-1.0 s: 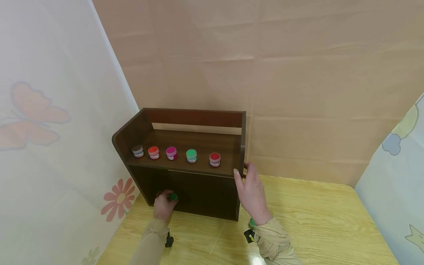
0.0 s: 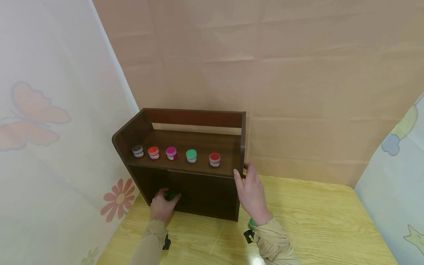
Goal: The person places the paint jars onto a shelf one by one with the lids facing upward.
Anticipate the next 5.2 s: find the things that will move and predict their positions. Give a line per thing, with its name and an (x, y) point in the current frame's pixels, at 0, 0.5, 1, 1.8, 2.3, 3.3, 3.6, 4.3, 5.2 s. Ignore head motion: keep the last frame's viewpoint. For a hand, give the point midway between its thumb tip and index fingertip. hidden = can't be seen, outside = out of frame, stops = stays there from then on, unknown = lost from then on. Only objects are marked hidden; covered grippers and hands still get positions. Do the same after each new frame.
left hand: (176, 194) (161, 186) (143, 180) (121, 158) (126, 161) stops
right hand: (243, 170) (243, 169) (243, 169) (243, 169) (243, 169) (259, 188) (256, 208) (258, 225) (257, 228)

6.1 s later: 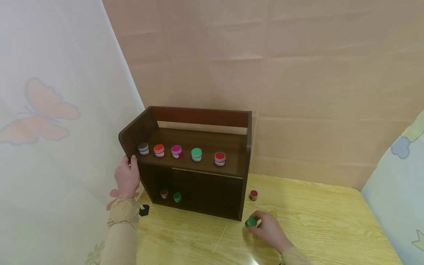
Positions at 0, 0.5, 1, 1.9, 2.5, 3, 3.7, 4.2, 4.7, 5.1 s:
green paint jar: (251, 222) (241, 234) (220, 228) (209, 203) (204, 203) (200, 202) (194, 199) stops
right hand: (252, 229) (239, 241) (220, 233) (209, 206) (212, 207) (208, 209) (199, 209) (198, 204) (194, 201) (199, 205)

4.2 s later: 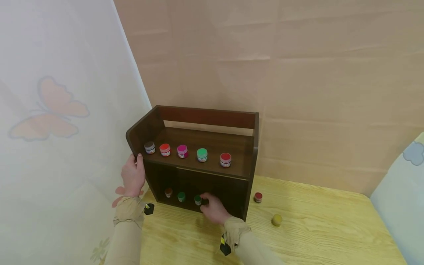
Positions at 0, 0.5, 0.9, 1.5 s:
right hand: (203, 205) (199, 201) (204, 205) (225, 200)

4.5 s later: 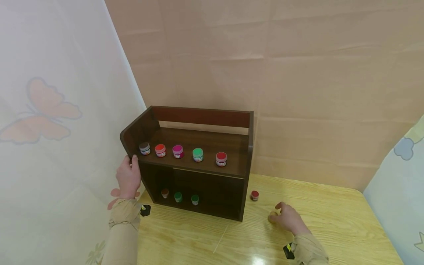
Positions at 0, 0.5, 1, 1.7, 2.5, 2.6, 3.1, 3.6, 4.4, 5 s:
yellow paint jar: (273, 216) (272, 216) (272, 214) (273, 210) (274, 198) (275, 196) (278, 186) (282, 181) (271, 179) (249, 183)
right hand: (278, 216) (276, 217) (275, 217) (276, 214) (276, 201) (277, 200) (279, 190) (283, 183) (272, 183) (252, 187)

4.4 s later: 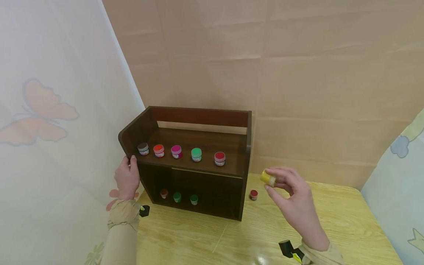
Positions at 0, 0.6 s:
yellow paint jar: (268, 178) (246, 182)
right hand: (270, 182) (251, 186)

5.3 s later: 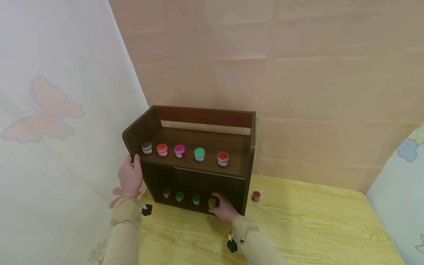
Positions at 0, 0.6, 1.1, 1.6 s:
right hand: (213, 204) (210, 194) (207, 197) (229, 192)

